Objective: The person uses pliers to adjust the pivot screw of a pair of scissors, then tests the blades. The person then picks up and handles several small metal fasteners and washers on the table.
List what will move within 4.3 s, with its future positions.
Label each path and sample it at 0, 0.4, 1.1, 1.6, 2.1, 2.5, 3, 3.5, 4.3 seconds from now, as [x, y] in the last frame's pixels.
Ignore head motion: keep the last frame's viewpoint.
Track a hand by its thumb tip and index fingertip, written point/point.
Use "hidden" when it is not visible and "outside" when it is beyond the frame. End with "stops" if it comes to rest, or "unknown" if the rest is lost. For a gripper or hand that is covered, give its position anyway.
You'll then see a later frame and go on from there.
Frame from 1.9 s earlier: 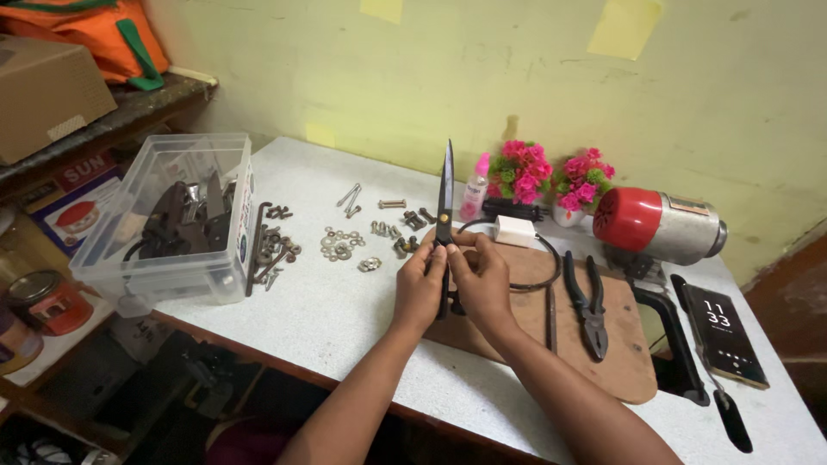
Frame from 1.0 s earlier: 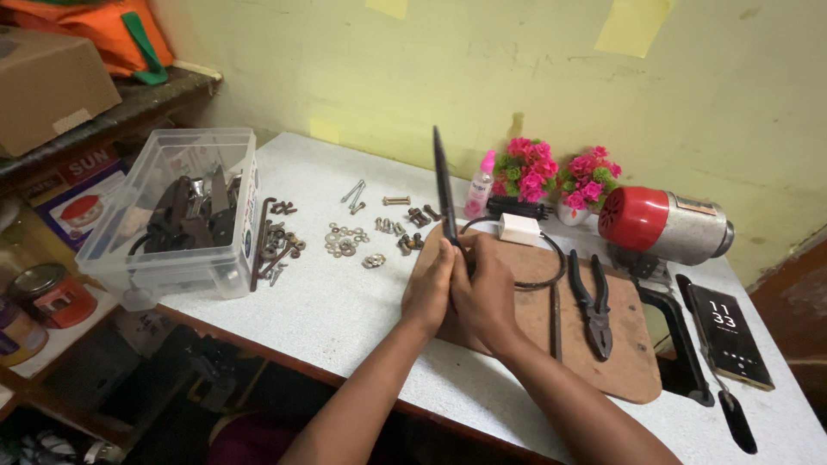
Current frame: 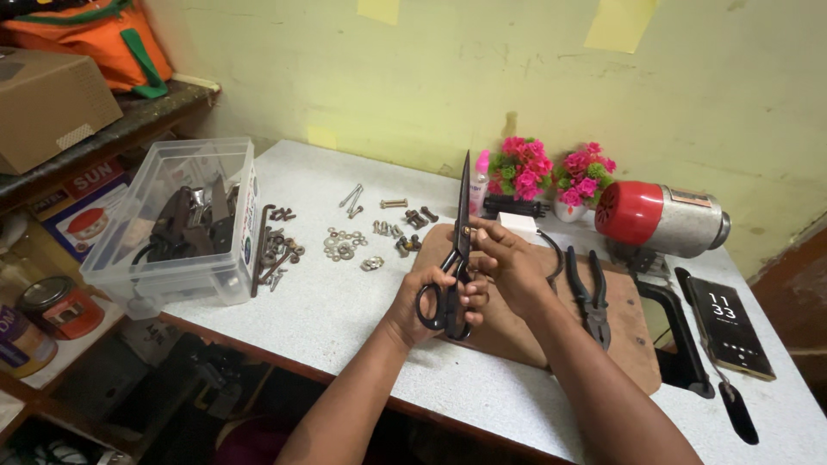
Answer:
black-handled scissors: [461, 245] [468, 246] [494, 246] [494, 253] [492, 255] [493, 254] [490, 240] [197, 165] hidden
left hand: [448, 277]/[489, 268] [464, 269]/[484, 271] [474, 263]/[496, 268] [478, 273]/[496, 283] [483, 300]/[495, 291] [487, 302]/[496, 293] [460, 266]/[487, 275] [222, 165]/[190, 143] [220, 245]/[205, 230]
right hand: [483, 232]/[468, 222] [477, 238]/[471, 231] [495, 227]/[501, 235] [495, 232]/[496, 238] [494, 234]/[496, 239] [493, 233]/[496, 240] [496, 229]/[497, 227] [396, 324]/[390, 319] [389, 334]/[387, 326]

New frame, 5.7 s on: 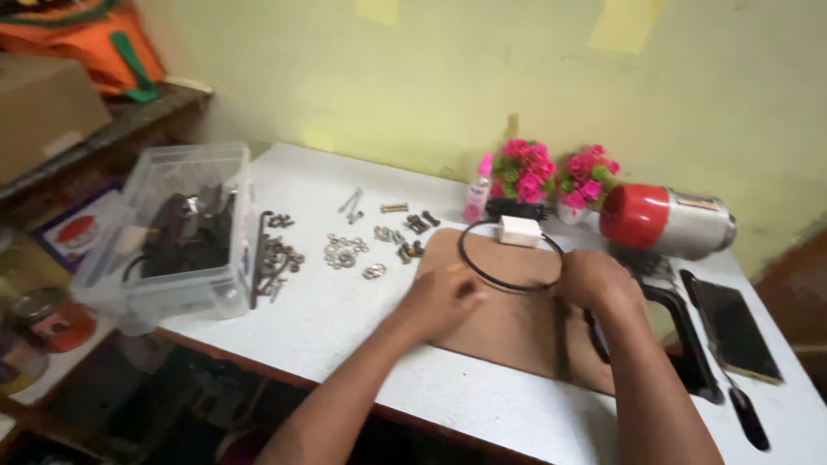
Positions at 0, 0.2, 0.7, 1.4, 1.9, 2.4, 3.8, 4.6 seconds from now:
dark metal rod: [562, 338] [567, 341] [472, 288] [457, 281] [450, 265] [492, 246] [436, 231] hidden
left hand: [485, 297]/[473, 291] [472, 298]/[460, 296] [481, 307]/[479, 284] [449, 278]/[449, 241] [424, 253]/[436, 231] [441, 272]/[453, 257] [427, 253]/[431, 263] [168, 233]/[161, 231]
right hand: [560, 295]/[568, 290] [555, 315]/[570, 300] [494, 257]/[495, 233] [459, 293]/[456, 266] [459, 264]/[466, 252] [505, 231]/[505, 227] [455, 254]/[448, 254] [390, 350]/[386, 313]

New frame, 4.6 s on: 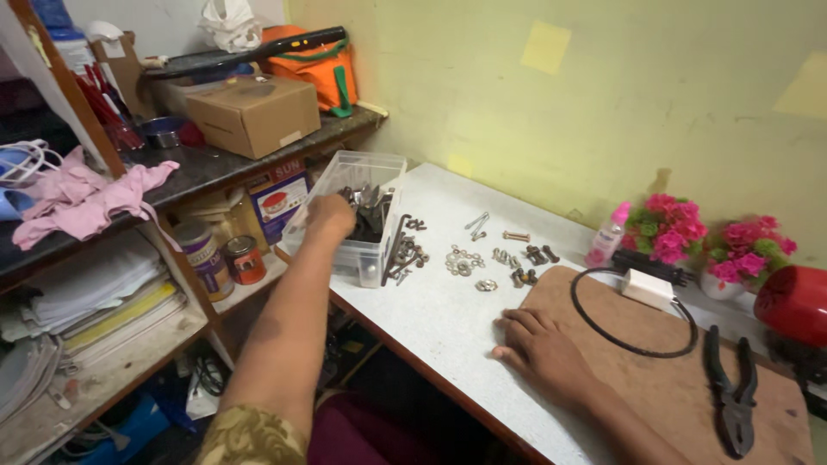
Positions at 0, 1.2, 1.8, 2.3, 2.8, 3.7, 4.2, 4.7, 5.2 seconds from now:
dark-handled pliers: [735, 404] hidden [753, 336] [649, 335] [610, 315] [509, 272] [531, 279] [557, 273] [583, 262]
left hand: [346, 210]/[340, 208] [618, 375]/[625, 357] [612, 376]/[617, 361] [631, 389]/[628, 303] [606, 336]/[610, 305] [495, 258]/[505, 293] [555, 287]/[545, 273] [563, 298]/[562, 282] [555, 300]/[557, 285]
right hand: [495, 354]/[498, 322] [712, 368]/[733, 353] [727, 361]/[761, 348] [693, 271]/[692, 289] [658, 268]/[644, 288] [553, 320]/[532, 322] [542, 319]/[526, 327] [580, 293]/[551, 295] [600, 286]/[571, 282]

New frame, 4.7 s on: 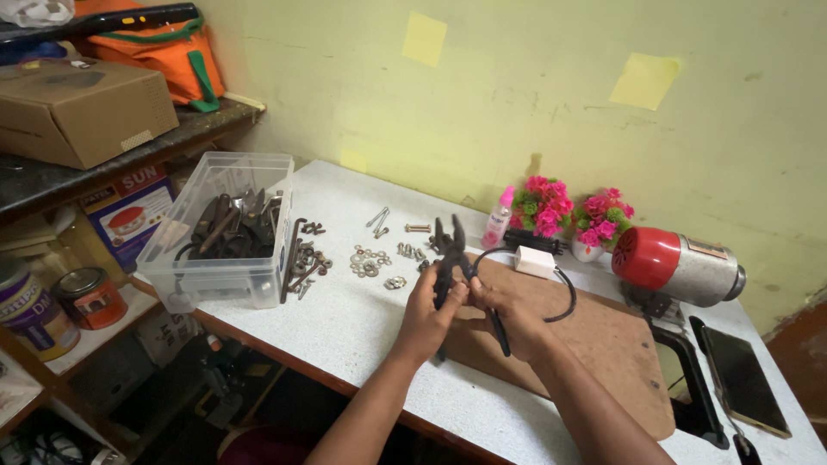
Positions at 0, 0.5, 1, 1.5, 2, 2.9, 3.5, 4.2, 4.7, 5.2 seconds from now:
black-handled scissors: hidden hidden hidden hidden [245, 175] [408, 261] [404, 276] [394, 276] stops
dark-handled pliers: [454, 262] [475, 247] [453, 257] [383, 267] [380, 269] [513, 239] [473, 282] [462, 286] [441, 298] [436, 289]
left hand: [462, 285]/[459, 269] [455, 288]/[455, 273] [387, 266]/[388, 249] [260, 216]/[239, 205] [252, 188]/[230, 181] [402, 272]/[406, 280] [394, 268]/[422, 264] [382, 267]/[402, 249] [393, 270]/[412, 250] [385, 268]/[404, 249]
right hand: [476, 277]/[451, 283] [492, 267]/[466, 267] [451, 286]/[437, 276] [383, 293]/[369, 279] [383, 300]/[365, 283] [519, 283]/[499, 253] [486, 315]/[493, 316] [473, 343]/[475, 327] [460, 347]/[463, 327] [467, 334]/[471, 321]

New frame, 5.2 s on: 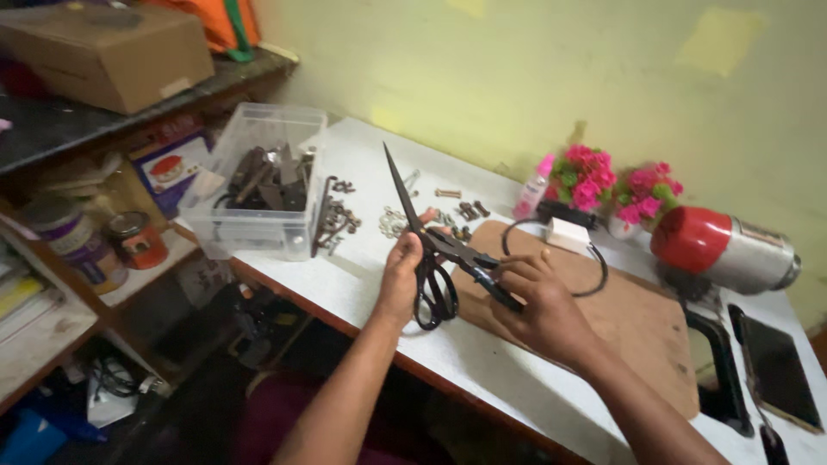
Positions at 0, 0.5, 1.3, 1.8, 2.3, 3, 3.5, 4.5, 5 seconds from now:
dark-handled pliers: [465, 258] [447, 253] [447, 260] [450, 267] [450, 268] [449, 269] [451, 272] [467, 264] [502, 259]
left hand: [413, 233]/[433, 214] [402, 231]/[417, 212] [396, 232]/[426, 212] [400, 235]/[426, 213] [400, 235]/[424, 213] [400, 235]/[422, 213] [403, 236]/[423, 214] [413, 239]/[442, 219] [409, 239]/[434, 226]
right hand: [495, 306]/[499, 293] [475, 300]/[482, 289] [460, 300]/[477, 302] [454, 310]/[472, 309] [457, 309]/[473, 305] [459, 310]/[471, 300] [462, 319]/[481, 256] [474, 312]/[483, 243] [505, 300]/[521, 257]

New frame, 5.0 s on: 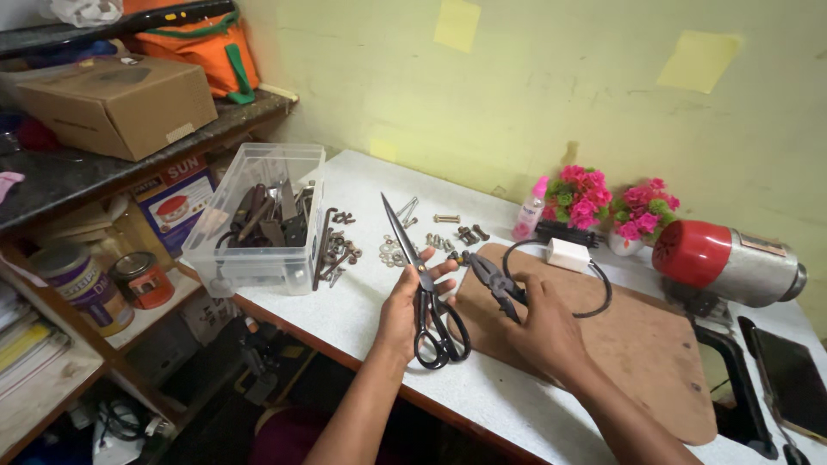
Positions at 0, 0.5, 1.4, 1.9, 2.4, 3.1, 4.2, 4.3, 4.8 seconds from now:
black-handled scissors: [424, 276] [443, 291] [436, 282] [437, 284] [447, 292] [417, 283] [409, 281] stops
dark-handled pliers: [499, 282] [508, 301] [518, 306] [518, 306] [529, 332] [496, 274] [437, 297] [434, 298] [427, 291]
left hand: [407, 265]/[431, 251] [430, 275]/[457, 273] [430, 278]/[448, 270] [431, 279]/[445, 265] [436, 282]/[448, 267] [403, 273]/[408, 255] [404, 279]/[403, 257] stops
right hand: [504, 322]/[517, 279] [510, 322]/[526, 303] [446, 278]/[444, 274] [445, 280]/[448, 275] [492, 291]/[496, 293] [509, 271]/[500, 284] [441, 317]/[441, 292] [433, 324]/[432, 297] [432, 335]/[452, 323]

